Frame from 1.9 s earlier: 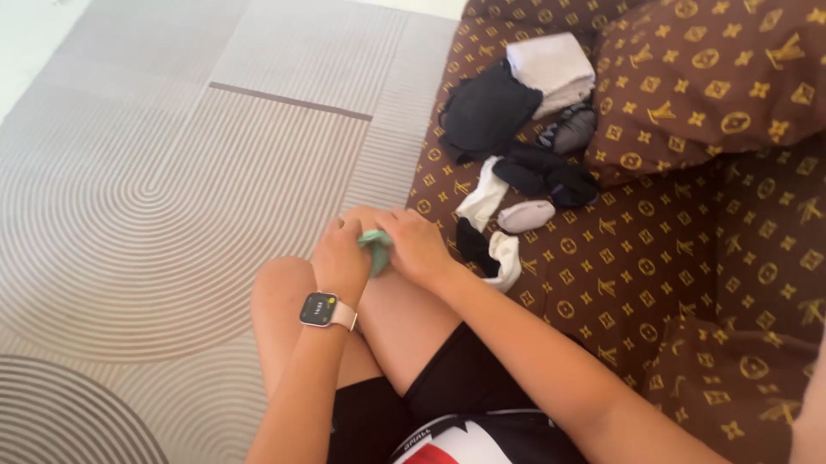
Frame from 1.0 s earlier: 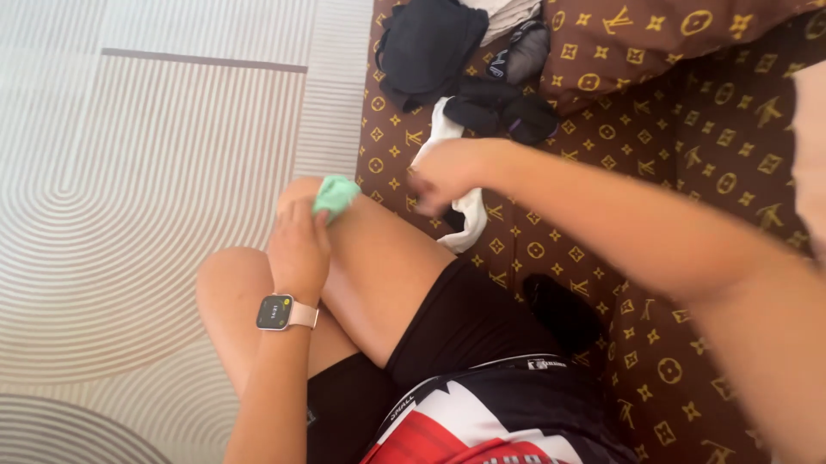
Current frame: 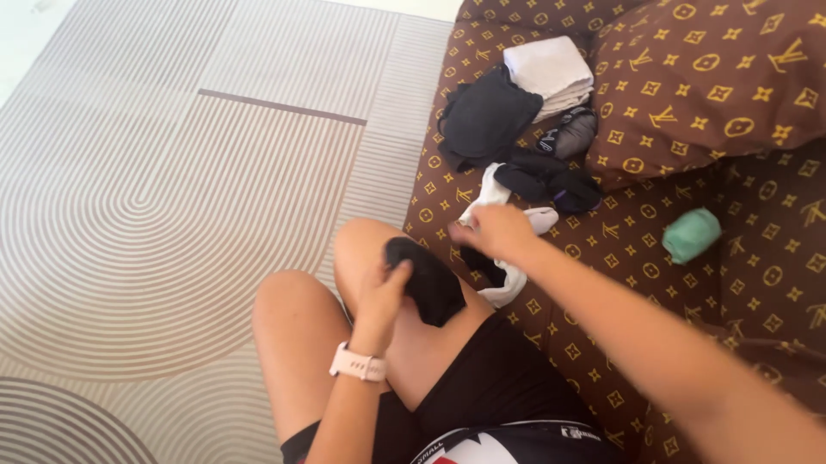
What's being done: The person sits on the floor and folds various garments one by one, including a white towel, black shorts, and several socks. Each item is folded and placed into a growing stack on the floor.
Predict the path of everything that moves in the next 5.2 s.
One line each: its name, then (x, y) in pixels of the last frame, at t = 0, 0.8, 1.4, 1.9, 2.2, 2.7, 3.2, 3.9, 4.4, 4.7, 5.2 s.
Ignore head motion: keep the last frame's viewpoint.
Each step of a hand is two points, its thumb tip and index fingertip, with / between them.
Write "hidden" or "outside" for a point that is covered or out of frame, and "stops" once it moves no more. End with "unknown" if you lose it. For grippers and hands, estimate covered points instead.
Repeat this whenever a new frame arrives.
black ankle sock: (426, 281) (350, 317) (357, 319) (358, 307) (348, 322) (379, 304) (370, 298) (369, 273) (362, 242) (377, 247) (380, 241)
black ankle sock: (481, 263) (377, 305) (376, 306) (370, 301) (359, 314) (387, 296) (378, 290) (377, 272) (368, 244) (380, 250) (381, 245)
left hand: (409, 260)/(408, 253) (356, 276)/(367, 274) (376, 290)/(373, 284) (353, 289)/(347, 283) (354, 286)/(360, 293) (410, 331)/(383, 295) (386, 311)/(372, 286) (374, 264)/(364, 261) (354, 243)/(350, 244) (364, 251)/(354, 257) (376, 254)/(365, 256)
right hand: (456, 231)/(479, 234) (369, 296)/(366, 273) (381, 324)/(380, 301) (381, 324)/(388, 322) (371, 331)/(380, 323) (383, 298)/(389, 286) (388, 283)/(393, 283) (383, 268)/(390, 260) (381, 257)/(384, 254) (380, 256)/(391, 248) (391, 261)/(392, 248)

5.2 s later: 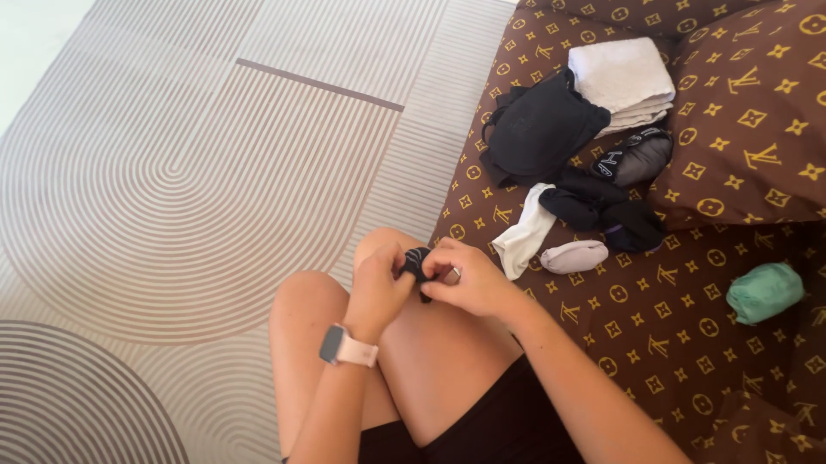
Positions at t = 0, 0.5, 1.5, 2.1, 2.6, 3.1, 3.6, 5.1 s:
black ankle sock: (417, 268) (418, 256) (592, 292) (580, 305) (569, 318) stops
black ankle sock: (417, 268) (418, 256) (592, 292) (580, 305) (569, 318) stops
white sock: (493, 302) (493, 302) (493, 302) (489, 290) (397, 336) (391, 308) (384, 301) (393, 255)
white sock: (524, 232) (524, 232) (524, 232) (507, 235) (398, 292) (407, 286) (399, 291) (408, 243)
left hand: (410, 275)/(398, 277) (419, 281)/(408, 280) (469, 261)/(472, 244) (457, 273)/(454, 265) (358, 330)/(354, 319) (354, 328)/(342, 329) (371, 289)/(368, 278) (383, 259)/(376, 231)
right hand: (427, 289)/(429, 275) (433, 251)/(444, 263) (598, 303)/(605, 278) (514, 244)/(514, 243) (387, 325)/(384, 312) (450, 275)/(454, 271) (430, 343)/(415, 334) (407, 233)/(396, 233)

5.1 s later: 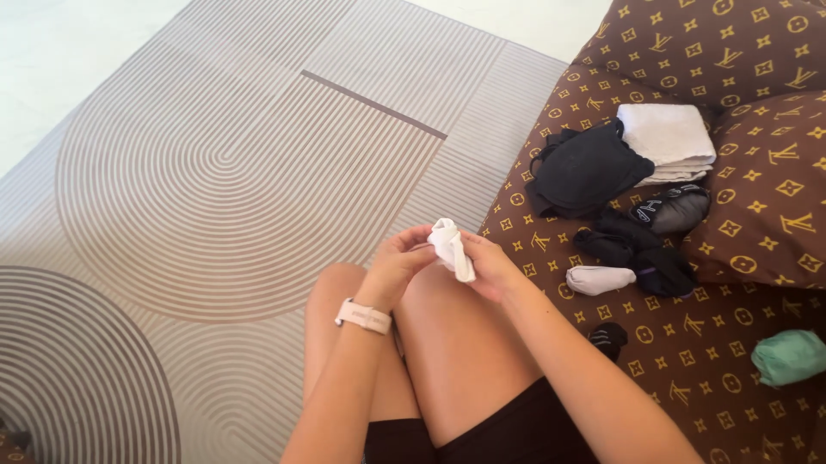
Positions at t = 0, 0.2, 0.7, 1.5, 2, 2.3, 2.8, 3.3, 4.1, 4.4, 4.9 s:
white sock: (450, 249) (454, 245) (423, 239) (435, 248) (442, 255) (451, 258) (455, 264) (453, 260) (537, 264) (556, 251) (533, 243)
white sock: (450, 249) (455, 245) (424, 239) (436, 248) (442, 255) (451, 258) (455, 265) (453, 260) (535, 264) (555, 252) (532, 244)
pale lilac sock bundle: (600, 278) (600, 278) (600, 278) (600, 278) (600, 278) (600, 278) (600, 278) (600, 278) (600, 278) (581, 281) (535, 279)
left hand: (440, 251)/(435, 226) (452, 245)/(439, 220) (427, 244)/(411, 240) (423, 252)/(410, 249) (439, 260)/(412, 247) (445, 262)/(443, 258) (431, 264)/(442, 254) (435, 251)/(448, 245) (556, 243)/(549, 240) (583, 233)/(560, 233) (569, 230)/(537, 230)
right hand: (459, 235)/(447, 234) (455, 233)/(448, 239) (430, 240)/(437, 233) (468, 234)/(468, 229) (457, 246)/(455, 240) (460, 250)/(465, 238) (464, 246)/(469, 241) (470, 235)/(467, 235) (570, 243)/(571, 240) (617, 289)/(615, 260) (612, 216)/(610, 218)

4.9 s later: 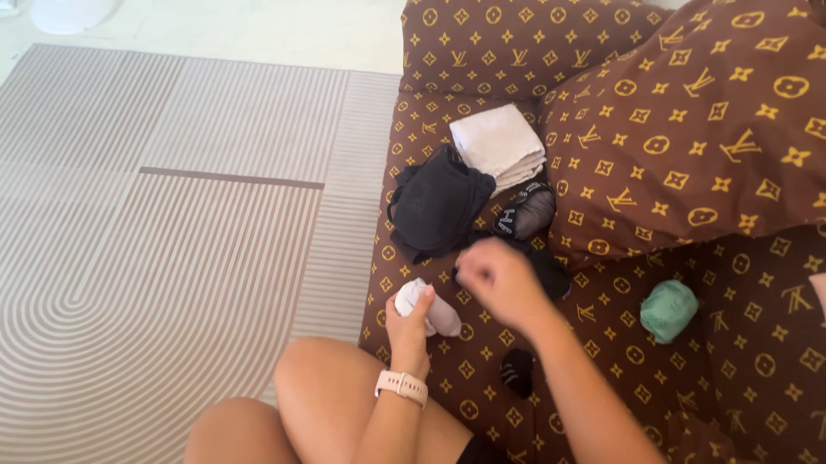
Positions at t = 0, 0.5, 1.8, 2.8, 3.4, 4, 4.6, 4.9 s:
white sock: (413, 300) (412, 297) (401, 313) (395, 313) (395, 313) hidden hidden hidden
white sock: (413, 300) (412, 297) (401, 313) (395, 313) (395, 313) hidden hidden hidden
folded white towel: (499, 146) (492, 151) (450, 351) stops
rolled black garment: (479, 273) (479, 273) (485, 263) (450, 340) stops
rolled black garment: (497, 244) (497, 244) (497, 244) (497, 244) (491, 315) (483, 342) stops
rolled gray underwear with lettered waistband: (527, 211) (527, 211) (527, 211) (527, 211) (527, 211) (516, 204) (426, 330) (416, 326)
left hand: (434, 286)/(411, 288) (422, 287)/(411, 285) (431, 312)/(393, 298) (449, 349)/(458, 312) (458, 346)/(449, 313) (472, 358)/(448, 311) (382, 305)/(386, 275) (429, 318)/(406, 283)
right hand: (462, 269)/(463, 269) (503, 155)/(519, 151) (478, 280)/(478, 252) (528, 363)/(535, 334) (477, 305)/(496, 279) (493, 230)/(516, 199) (422, 371)/(424, 335) (448, 353)/(446, 322)

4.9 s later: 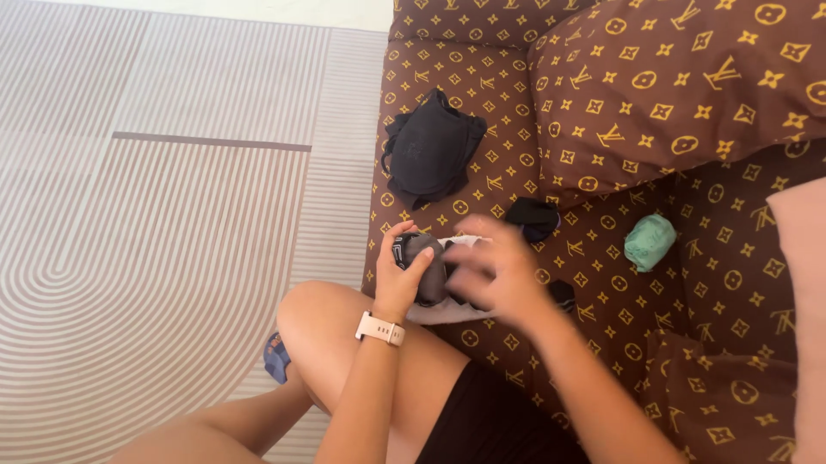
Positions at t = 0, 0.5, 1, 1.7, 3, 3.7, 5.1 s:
mint green sock bundle: (649, 242) (649, 242) (649, 242) (460, 258) (462, 252) hidden hidden
folded white towel: (453, 284) (453, 284) (453, 284) (453, 284) (453, 284) (453, 284) (483, 299)
rolled black garment: (489, 269) (489, 269) (489, 269) (509, 274) (486, 257) hidden hidden
rolled gray underwear with lettered waistband: (422, 264) (430, 268) (427, 257) (424, 256) (428, 244) hidden hidden
black sock bundle with purple mark: (532, 219) (459, 254) (540, 246) hidden (538, 256) (446, 253) hidden
black bra: (431, 148) (431, 148) (431, 148) (431, 148) (431, 148) (431, 148) (454, 251)
left hand: (435, 254)/(411, 223) (435, 247)/(435, 235) (458, 262)/(433, 228) (456, 268)/(430, 233) (472, 270)/(435, 230) (480, 305)/(429, 219) (411, 294)/(406, 271)
right hand: (455, 282)/(453, 253) (445, 265)/(466, 255) (582, 226)/(601, 228) (490, 275)/(502, 248) (531, 282)/(524, 235) (472, 243)/(452, 223) (460, 269)/(469, 232)

